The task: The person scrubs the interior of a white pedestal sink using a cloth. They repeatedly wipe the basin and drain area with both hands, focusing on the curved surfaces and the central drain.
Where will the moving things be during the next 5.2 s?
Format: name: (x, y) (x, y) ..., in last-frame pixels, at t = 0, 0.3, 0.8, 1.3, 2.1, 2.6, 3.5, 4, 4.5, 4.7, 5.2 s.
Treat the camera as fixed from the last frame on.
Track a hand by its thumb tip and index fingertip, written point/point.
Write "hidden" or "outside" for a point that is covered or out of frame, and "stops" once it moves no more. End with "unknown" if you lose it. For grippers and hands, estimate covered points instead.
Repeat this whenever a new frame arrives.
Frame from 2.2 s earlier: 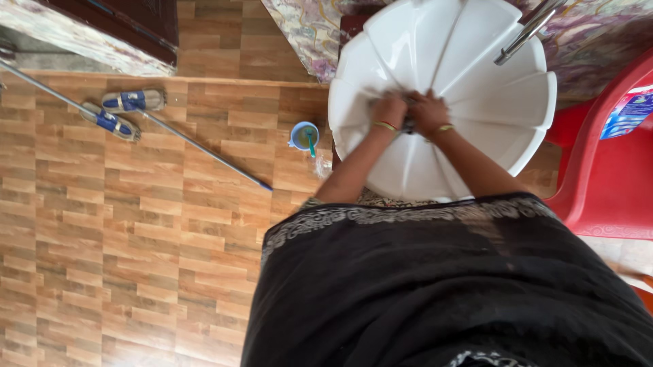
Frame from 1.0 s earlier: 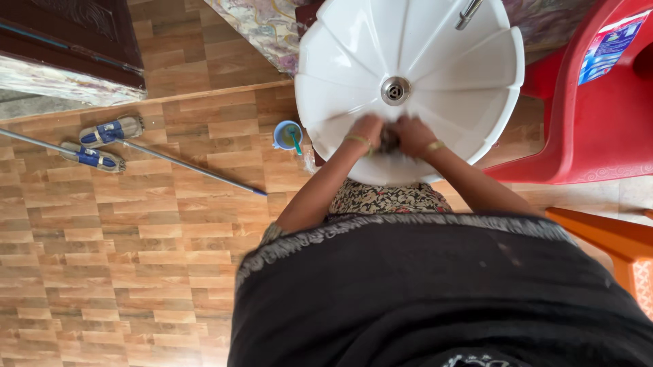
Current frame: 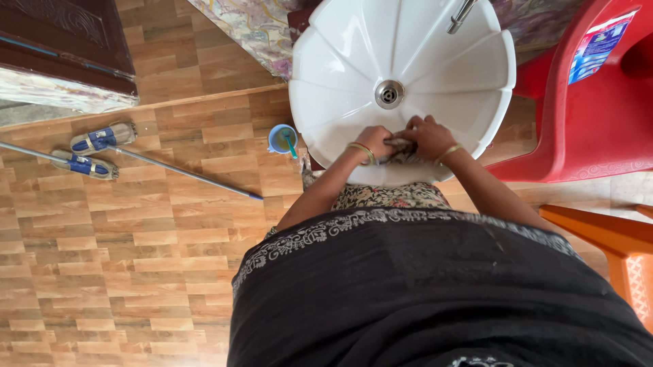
grey cleaning cloth: (401, 149) (456, 46) (406, 72) (352, 89) outside outside (424, 16) outside (381, 78) (360, 24) (337, 131)
left hand: (395, 147)/(392, 138) (369, 139)/(352, 101) (371, 140)/(353, 102) (370, 142)/(352, 105) (372, 140)/(354, 103) (372, 140)/(354, 103) (374, 142)/(355, 105) (374, 143)/(356, 105) (375, 144)/(358, 105) (375, 150)/(363, 120) (314, 75)/(307, 63)
right hand: (419, 145)/(396, 138) (478, 61)/(471, 40) (427, 67)/(417, 49) (371, 102)/(360, 78) outside outside (421, 30)/(462, 1) (408, 32)/outside (384, 87)/(394, 79) (364, 31)/(367, 0) (338, 136)/(322, 115)

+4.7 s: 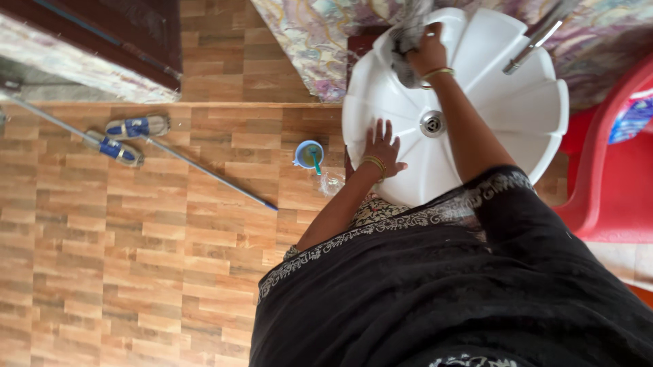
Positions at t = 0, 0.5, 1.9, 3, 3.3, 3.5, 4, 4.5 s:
grey cleaning cloth: (408, 46) (371, 143) (467, 143) (438, 104) (435, 108) (404, 122) (398, 131) (412, 122)
left hand: (405, 166)/(397, 136) (362, 86)/(358, 73) (402, 169)/(390, 133) (402, 164)/(381, 124) (405, 165)/(385, 123) stops
right hand: (411, 53)/(419, 25) (370, 148)/(358, 125) (459, 149)/(480, 133) (453, 117)/(441, 107) (423, 130)/(431, 106) (406, 146)/(410, 124) (402, 155)/(400, 140) (417, 149)/(409, 136)

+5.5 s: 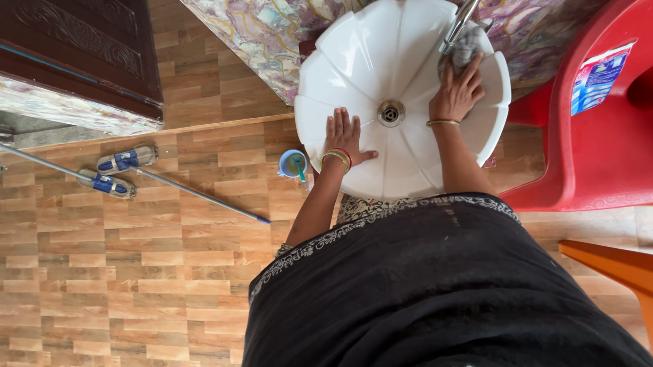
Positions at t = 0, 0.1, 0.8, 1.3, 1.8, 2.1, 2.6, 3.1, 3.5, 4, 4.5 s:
grey cleaning cloth: (462, 53) (446, 67) (399, 7) (385, 88) (377, 61) (380, 93) (351, 104) (333, 167) (397, 109) (394, 142) (416, 176)
left hand: (377, 155)/(354, 115) (377, 155)/(354, 115) (376, 153)/(355, 113) (377, 153)/(355, 113) (376, 152)/(351, 109) (355, 121)/(340, 87) (335, 96)/(312, 77) (351, 96)/(344, 87) (369, 140)/(351, 112) (370, 147)/(353, 111) (369, 145)/(352, 110)
right hand: (448, 92)/(446, 62) (438, 96)/(435, 68) (392, 23)/(381, 12) (400, 108)/(387, 103) (388, 100)/(372, 79) (367, 129)/(366, 101) (358, 130)/(343, 115) (334, 178)/(324, 162) (409, 131)/(395, 121) (387, 163)/(389, 156) (403, 176)/(404, 169)

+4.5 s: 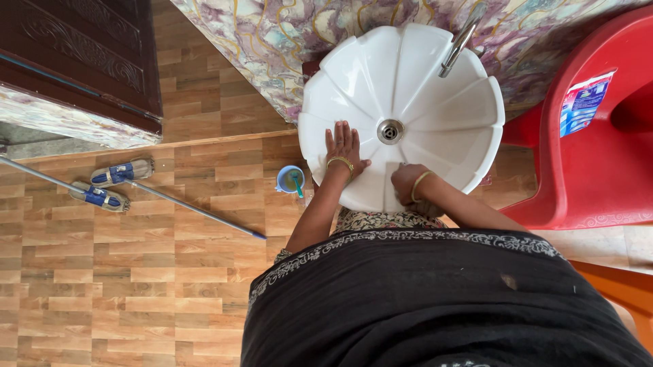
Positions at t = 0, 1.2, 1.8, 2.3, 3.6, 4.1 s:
grey cleaning cloth: (414, 192) (391, 141) (392, 137) (393, 148) (425, 74) (408, 39)
right hand: (402, 192)/(403, 186) (390, 162)/(382, 144) (386, 152)/(381, 139) (388, 162)/(381, 144) (421, 102)/(419, 78) (412, 66)/(398, 45)

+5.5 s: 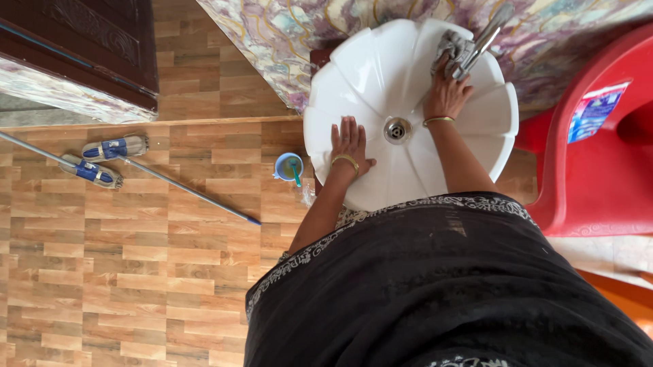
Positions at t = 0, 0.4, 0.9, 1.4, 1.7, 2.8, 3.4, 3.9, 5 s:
grey cleaning cloth: (453, 55) (473, 78) (420, 141) (396, 158) (469, 130) (392, 161) (403, 160) (397, 123) (421, 32)
left hand: (375, 161)/(360, 124) (376, 161)/(361, 124) (375, 161)/(362, 125) (375, 160)/(360, 125) (375, 161)/(361, 125) (377, 159)/(361, 123) (374, 128)/(364, 105) (353, 128)/(343, 106) (377, 148)/(368, 115)
right hand: (442, 87)/(445, 55) (460, 105)/(464, 75) (423, 153)/(425, 142) (389, 178)/(389, 159) (459, 146)/(469, 135) (386, 181)/(382, 167) (396, 168)/(396, 147) (402, 142)/(406, 120) (417, 67)/(424, 32)

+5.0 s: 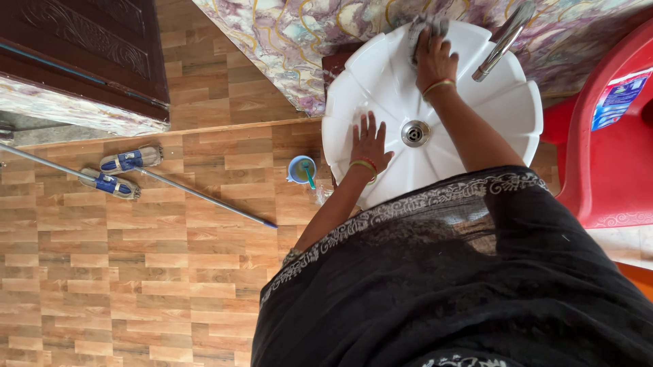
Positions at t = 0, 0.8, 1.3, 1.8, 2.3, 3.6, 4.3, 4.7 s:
grey cleaning cloth: (428, 36) (447, 50) (478, 61) (428, 128) (449, 116) (487, 115) (476, 134) (393, 176)
right hand: (426, 70)/(431, 35) (435, 74)/(459, 43) (469, 85)/(485, 50) (431, 148)/(435, 119) (448, 134)/(455, 108) (494, 133)/(492, 116) (480, 157)/(480, 139) (395, 194)/(390, 173)

